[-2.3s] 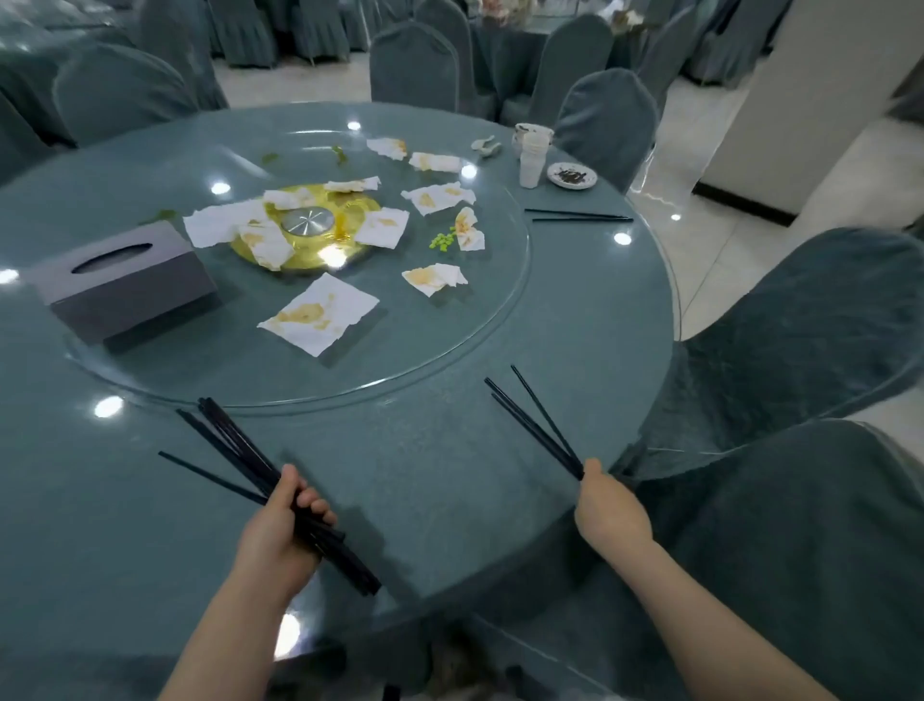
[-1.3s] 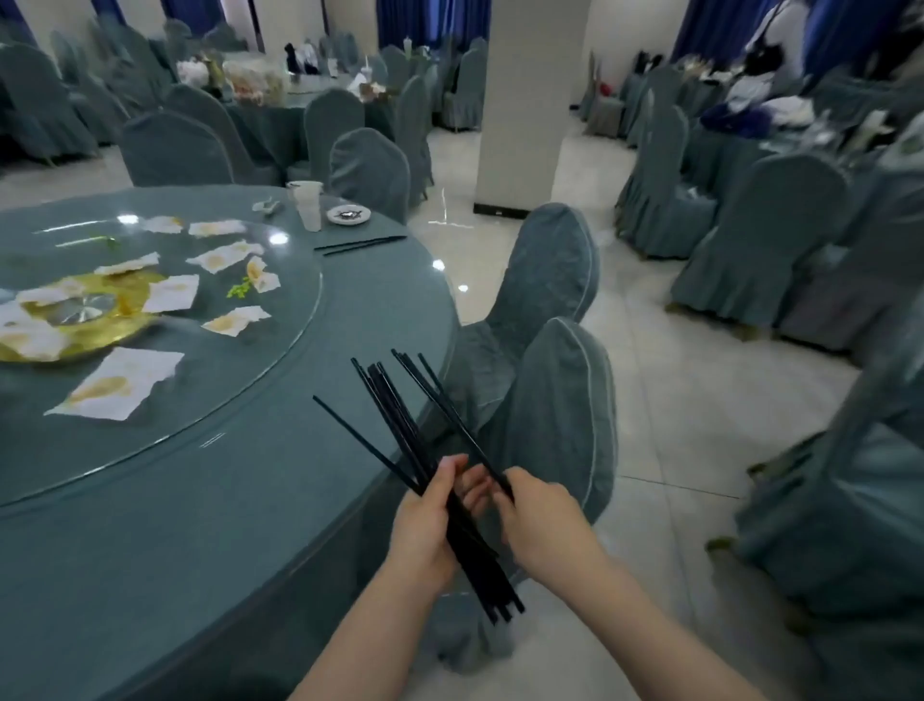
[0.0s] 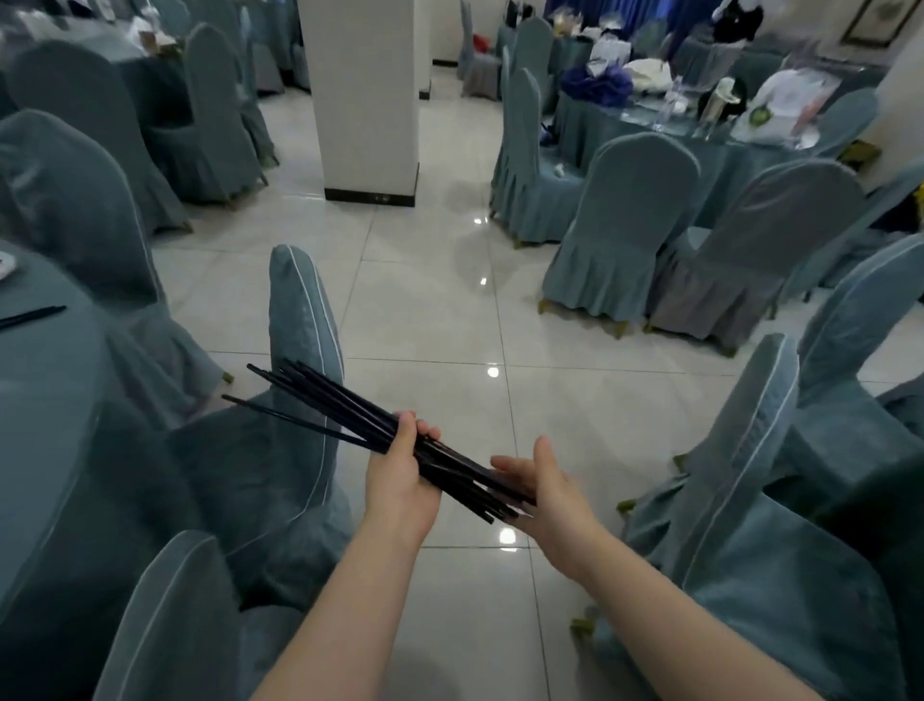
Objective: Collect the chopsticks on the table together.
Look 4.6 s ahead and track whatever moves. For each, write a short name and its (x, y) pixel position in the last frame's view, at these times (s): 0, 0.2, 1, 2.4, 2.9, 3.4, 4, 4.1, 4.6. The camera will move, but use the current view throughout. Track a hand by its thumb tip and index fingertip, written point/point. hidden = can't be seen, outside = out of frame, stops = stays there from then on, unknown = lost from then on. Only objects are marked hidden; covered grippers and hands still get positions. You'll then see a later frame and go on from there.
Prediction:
bundle of black chopsticks: (393, 438) (420, 368) (386, 189) (126, 202) (43, 276) outside outside outside outside
left hand: (413, 413)/(414, 417) (458, 365)/(454, 358) (412, 205)/(406, 200) (75, 211)/(72, 204) (49, 275)/(39, 294) (52, 329)/(38, 358) (82, 333)/(52, 367) (82, 331)/(51, 365) (84, 328)/(52, 359)
right hand: (535, 441)/(487, 467) (528, 367)/(480, 386) (425, 233)/(432, 223) (156, 179)/(154, 184) (69, 246)/(69, 245) outside (2, 312)/outside (2, 312)/outside (0, 296)/outside

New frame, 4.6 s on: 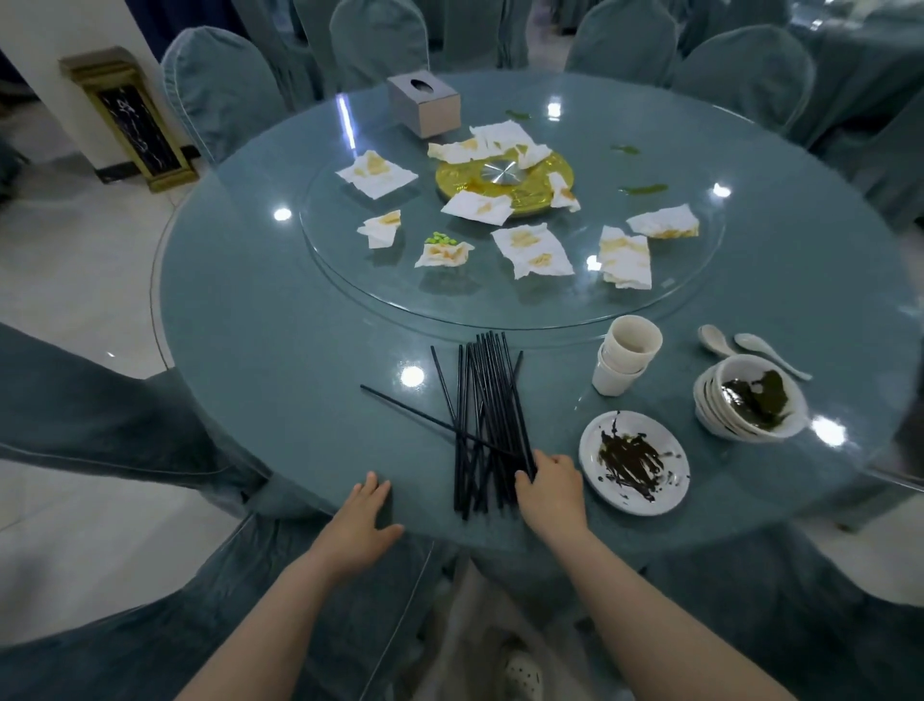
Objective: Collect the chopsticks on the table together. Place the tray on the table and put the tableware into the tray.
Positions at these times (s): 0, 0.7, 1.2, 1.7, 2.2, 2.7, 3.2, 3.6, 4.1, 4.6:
bundle of black chopsticks: (488, 423) (487, 394) stops
steel tray: (902, 455) (902, 455) (902, 455) (902, 455) (902, 455) (902, 455) (902, 455) (902, 455) (920, 376) outside
left hand: (403, 520)/(385, 473) (475, 580)/(490, 545) outside outside outside outside outside outside outside outside
right hand: (522, 468)/(530, 463) (680, 672)/(674, 640) unknown

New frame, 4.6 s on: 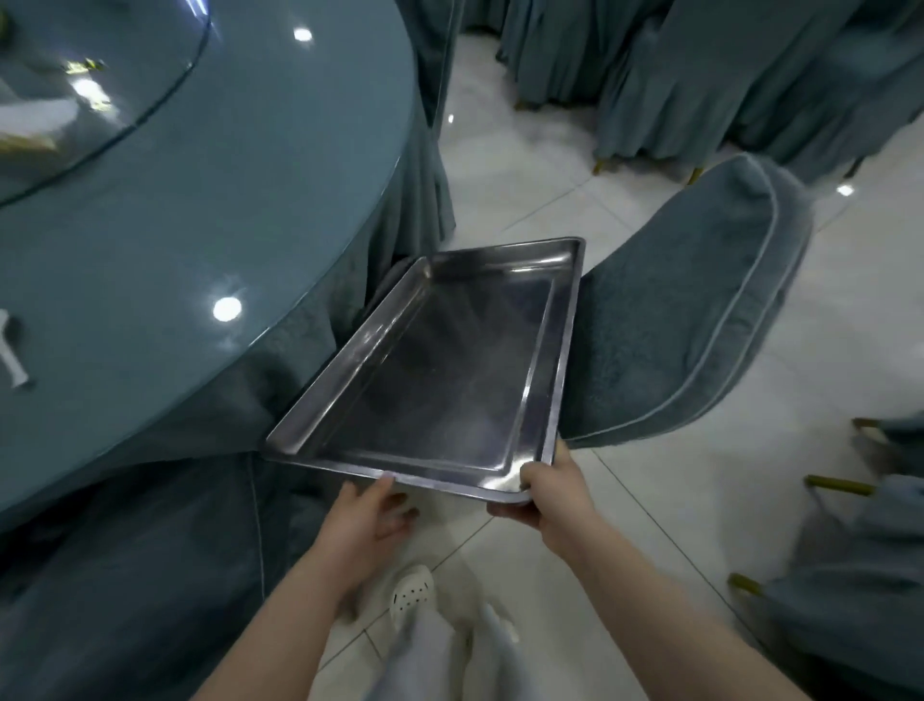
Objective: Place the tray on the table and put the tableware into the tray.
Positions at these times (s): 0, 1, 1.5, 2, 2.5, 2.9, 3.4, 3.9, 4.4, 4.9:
steel tray: (448, 369) (513, 190) (357, 146) (312, 151) (307, 175) (307, 182) (307, 180) (327, 171) stops
left hand: (391, 475)/(389, 477) (438, 451)/(441, 450) (268, 291)/(292, 281) (206, 261)/(234, 271) (218, 223)/(251, 239) (221, 242)/(244, 257) (199, 278)/(211, 270) (43, 321)/(60, 299) outside outside
right hand: (520, 487)/(516, 429) (703, 480)/(739, 346) (471, 257)/(449, 181) (414, 215)/(393, 176) (422, 218)/(418, 206) (394, 185)/(394, 223) (397, 145)/(404, 177) (312, 132)/(310, 134) (36, 288)/(37, 274) outside

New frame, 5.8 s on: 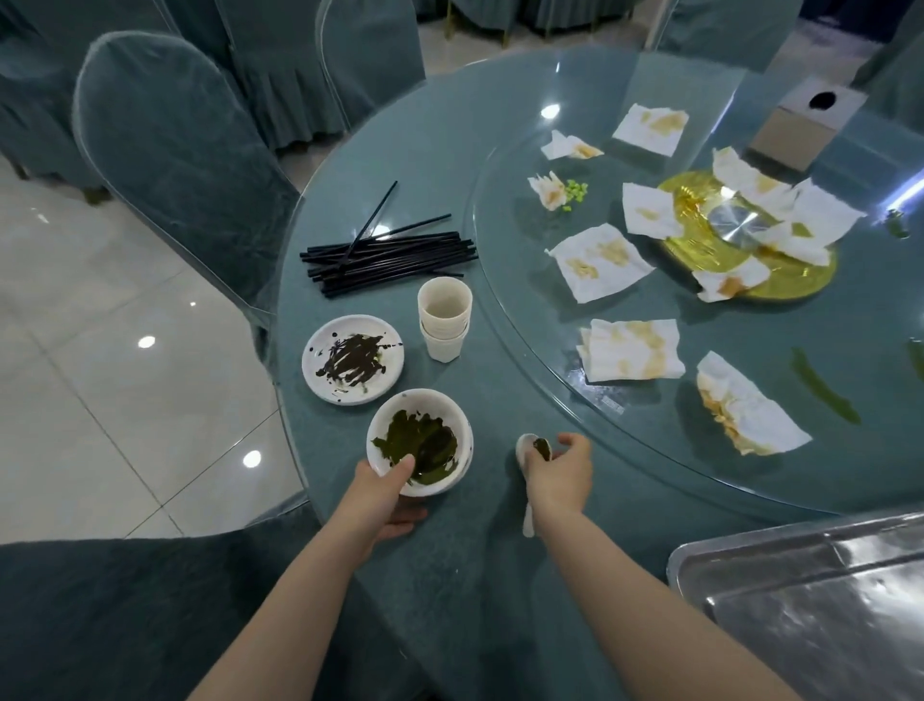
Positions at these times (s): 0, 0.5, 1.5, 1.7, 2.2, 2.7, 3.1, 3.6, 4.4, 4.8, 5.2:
stack of white bowls: (419, 442) (427, 459) (783, 633) (776, 619) (758, 601) stops
white ceramic spoon: (533, 477) (555, 511) outside outside (829, 617) (833, 603) stops
white ceramic spoon: (527, 477) (547, 511) outside outside (823, 617) (832, 616) stops
small white plate with dark sauce: (352, 360) (352, 360) (352, 360) (352, 360) (352, 360) (352, 360) (352, 360) (360, 364) (643, 396) (801, 486) (859, 573)
stack of white cups: (445, 318) (445, 318) (445, 318) (445, 318) (445, 318) (445, 318) (445, 318) (446, 315) outside outside outside
left hand: (412, 454)/(398, 457) (405, 475)/(403, 455) (755, 621)/(764, 619) (765, 595)/(760, 599) (694, 521)/(692, 518) (530, 390)/(547, 391) (347, 327)/(353, 325) (321, 351)/(318, 348) (603, 375)/(608, 361) (786, 453)/(792, 440) (886, 537)/(880, 522)
right hand: (531, 442)/(552, 438) (553, 468)/(560, 474) outside outside (858, 587)/(864, 564) (694, 443)/(694, 428) (474, 348)/(505, 313) (420, 330)/(452, 298) outside outside outside

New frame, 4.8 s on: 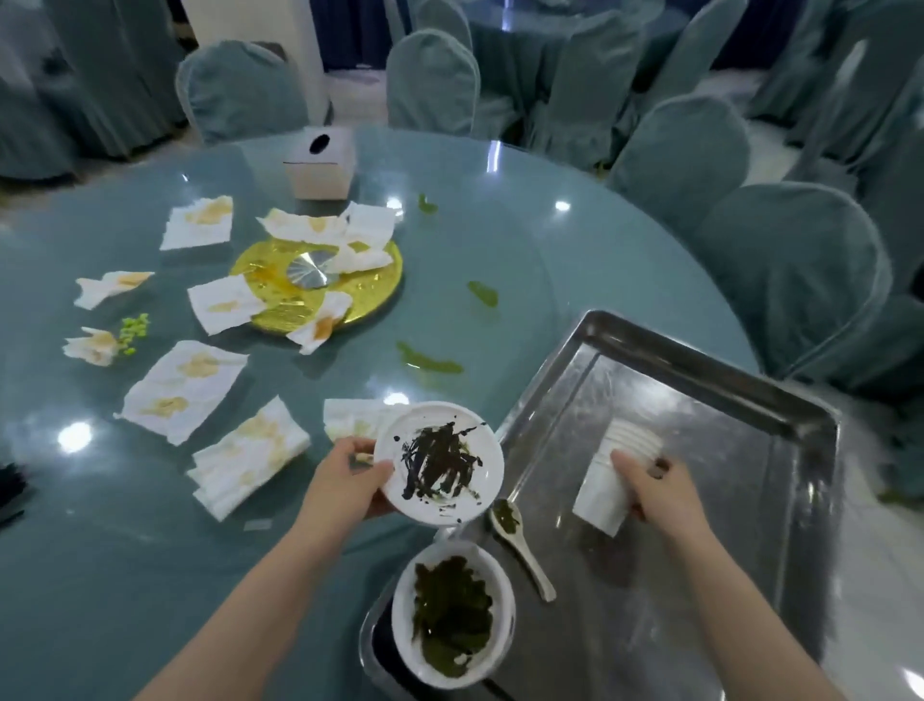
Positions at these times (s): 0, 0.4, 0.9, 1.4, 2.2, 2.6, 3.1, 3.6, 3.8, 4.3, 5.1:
bundle of black chopsticks: (12, 489) (12, 489) (12, 489) (12, 489) outside outside outside outside outside outside (145, 577)
small white plate with dark sauce: (439, 463) (532, 477) (560, 461) stops
stack of white cups: (616, 476) (630, 486) (639, 481) stops
left hand: (386, 463)/(382, 450) (502, 455)/(494, 446) (478, 473)/(479, 452) (127, 545)/(149, 521) outside outside outside outside outside outside (155, 586)/(157, 581)
right hand: (611, 453)/(631, 458) (633, 460)/(651, 463) (625, 465)/(668, 449) (344, 495)/(364, 454) (130, 519)/(153, 464) (144, 521)/(164, 467) (157, 518)/(174, 468) (182, 523)/(194, 471) (179, 522)/(190, 473) (157, 545)/(174, 505) (215, 493)/(227, 497)

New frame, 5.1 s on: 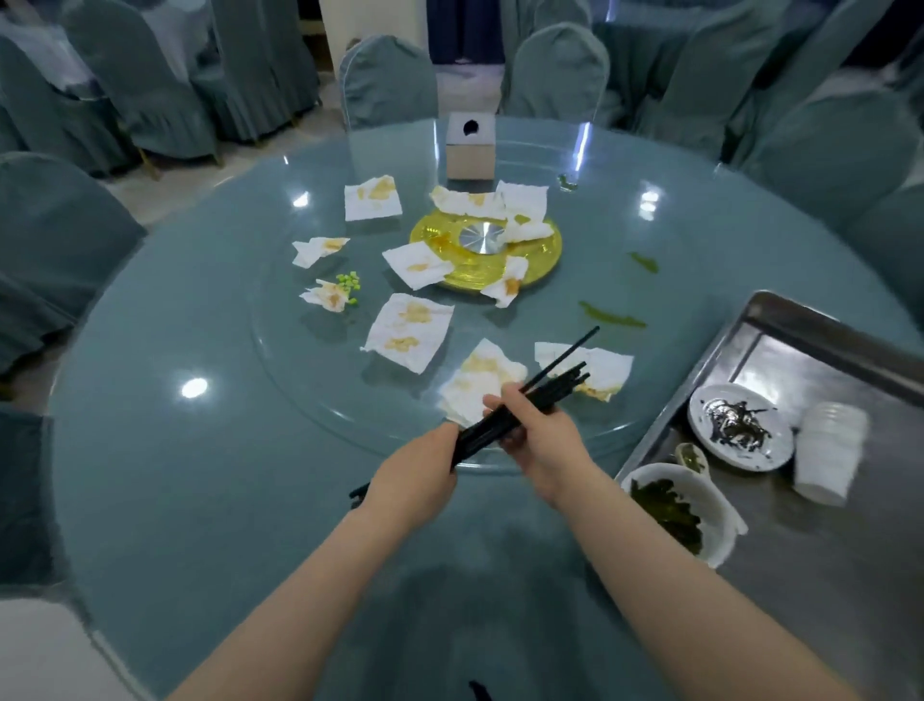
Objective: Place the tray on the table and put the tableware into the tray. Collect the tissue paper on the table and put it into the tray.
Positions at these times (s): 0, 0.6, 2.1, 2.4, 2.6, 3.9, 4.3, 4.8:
bundle of black chopsticks: (476, 435) (653, 455) (801, 586) (788, 579) (799, 549) (799, 549) hidden hidden
white tissue with orange-stained edge: (589, 369) (589, 369) (589, 369) (589, 369) (589, 369) (488, 364) (504, 367) (458, 340)
folded white tissue with yellow stains: (481, 380) (481, 380) (481, 380) (481, 380) (481, 380) (481, 380) (498, 378) (459, 359)
left hand: (445, 456)/(449, 452) (511, 407)/(524, 417) (642, 458)/(655, 462) (610, 454)/(622, 456) (565, 450)/(577, 453) (380, 439)/(370, 389) (389, 423)/(402, 397) (366, 408)/(365, 374)
right hand: (499, 389)/(502, 395) (713, 390)/(708, 401) (855, 558)/(832, 554) (851, 530)/(832, 529) (770, 472)/(762, 456) (498, 370)/(491, 353) (495, 394)/(488, 371) (433, 365)/(443, 326)

